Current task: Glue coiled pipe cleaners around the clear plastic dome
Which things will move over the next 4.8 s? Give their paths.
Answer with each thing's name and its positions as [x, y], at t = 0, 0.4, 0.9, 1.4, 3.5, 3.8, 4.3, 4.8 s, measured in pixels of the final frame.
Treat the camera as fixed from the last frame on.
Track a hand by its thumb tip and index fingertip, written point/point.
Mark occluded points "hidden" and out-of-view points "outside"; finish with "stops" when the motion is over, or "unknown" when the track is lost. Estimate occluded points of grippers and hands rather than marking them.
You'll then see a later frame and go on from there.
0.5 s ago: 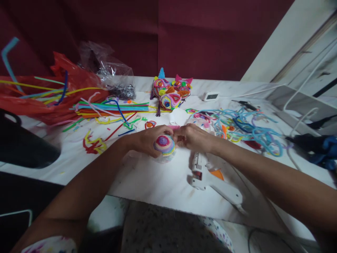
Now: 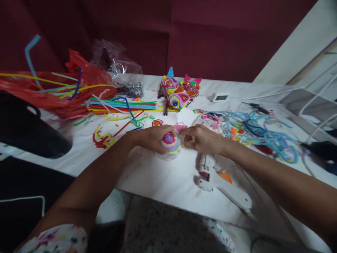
white hot glue gun: [212, 178] [212, 178] [212, 178] [212, 178] [230, 198] [227, 169] [219, 161] [217, 161]
pale pink pipe cleaner: [180, 136] [180, 137] [180, 134] [179, 135] [194, 151] [194, 151] hidden hidden
right hand: [182, 144]/[177, 141] [182, 144]/[177, 142] [179, 144]/[178, 144] [179, 142]/[178, 144] [243, 222]/[229, 187] [219, 183]/[228, 207] [209, 179]/[210, 194] [206, 178]/[207, 199]

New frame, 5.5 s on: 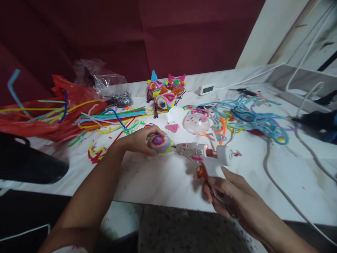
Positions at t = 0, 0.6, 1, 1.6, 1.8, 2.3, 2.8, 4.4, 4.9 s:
white hot glue gun: [210, 157] [209, 161] [206, 163] [207, 165] [207, 163] [209, 159] [209, 155] [222, 133] [238, 198]
right hand: [203, 178]/[204, 194] [203, 182]/[207, 204] [196, 185]/[208, 207] [199, 185]/[213, 206] [201, 181]/[213, 201] [201, 181]/[212, 193] [199, 176]/[210, 190] [209, 149]/[208, 157] [248, 200]/[230, 170]

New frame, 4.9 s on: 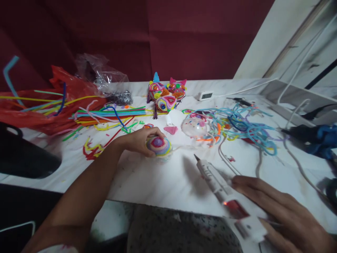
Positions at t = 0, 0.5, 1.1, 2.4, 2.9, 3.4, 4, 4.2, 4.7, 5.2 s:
clear plastic dome with colorful coils: [160, 147] [160, 148] [161, 149] [158, 150] [153, 153] stops
white hot glue gun: [231, 202] [209, 188] stops
pale pink pipe cleaner: [183, 147] [183, 147] [178, 146] [171, 137] [170, 139] [171, 139] [170, 139] stops
left hand: [153, 157]/[162, 140] [153, 157]/[162, 141] [152, 157]/[163, 141] [154, 160]/[162, 142] [155, 153]/[160, 144] [157, 150]/[166, 144] [151, 159]/[167, 146] [153, 161]/[167, 145] [156, 160]/[166, 145] [157, 161]/[167, 146]
right hand: [240, 204]/[224, 174] [224, 186]/[208, 173] [186, 143]/[179, 148] [172, 136]/[172, 141] [170, 140]/[173, 143] [171, 140]/[169, 141] [167, 141]/[166, 139] [167, 141]/[166, 134] [166, 140]/[168, 140] [165, 139]/[168, 142]

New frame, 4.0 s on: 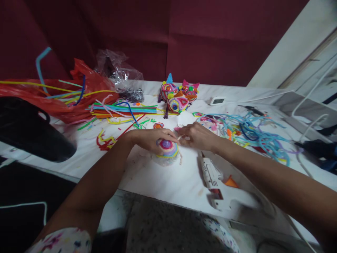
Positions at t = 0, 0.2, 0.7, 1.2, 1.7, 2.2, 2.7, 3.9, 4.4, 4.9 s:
white hot glue gun: [220, 190] [220, 190] [220, 190] [220, 190] [220, 190] [220, 190] [216, 221] [183, 202] stops
pale pink pipe cleaner: [180, 138] [180, 137] [179, 137] [177, 137] [185, 134] stops
left hand: [163, 155]/[180, 144] [166, 157]/[179, 143] [170, 156]/[178, 144] [170, 157]/[179, 145] [168, 156]/[177, 146] [170, 157]/[177, 145] [169, 156]/[177, 145] stops
right hand: [177, 140]/[175, 138] [177, 140]/[176, 134] [176, 139]/[177, 139] [175, 138]/[177, 142] [210, 157]/[201, 155] [233, 199]/[217, 175] [226, 240]/[206, 204] [206, 225]/[180, 191] [209, 229]/[184, 192] [200, 224]/[180, 193]

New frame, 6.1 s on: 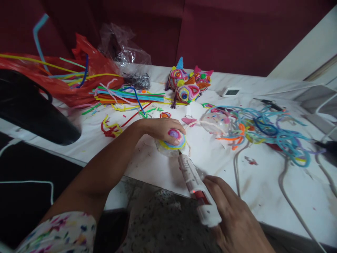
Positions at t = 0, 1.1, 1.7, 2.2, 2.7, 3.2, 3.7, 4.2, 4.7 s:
white hot glue gun: [199, 193] [202, 185] [204, 182] [205, 181] [204, 180] [202, 188] [204, 185] [209, 190] [218, 179]
right hand: [216, 220]/[196, 183] [217, 206]/[201, 174] [215, 201]/[199, 173] [216, 200]/[199, 172] [218, 201]/[199, 173] [216, 209]/[199, 177] [217, 206]/[197, 178] [224, 210]/[204, 177] [236, 187]/[222, 173]

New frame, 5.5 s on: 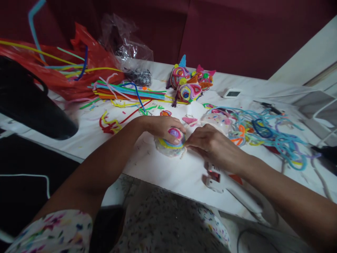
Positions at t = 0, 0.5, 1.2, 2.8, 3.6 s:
pale pink pipe cleaner: [186, 145] [184, 143] [184, 142] [183, 137] [184, 132]
left hand: [179, 145]/[185, 135] [176, 143]/[185, 135] [176, 143]/[185, 135] [168, 152]/[181, 141] [170, 150]/[180, 139]
right hand: [187, 142]/[180, 149] [184, 144]/[182, 150] [186, 146]/[182, 151] [185, 147]/[181, 150] [182, 147]/[180, 139]

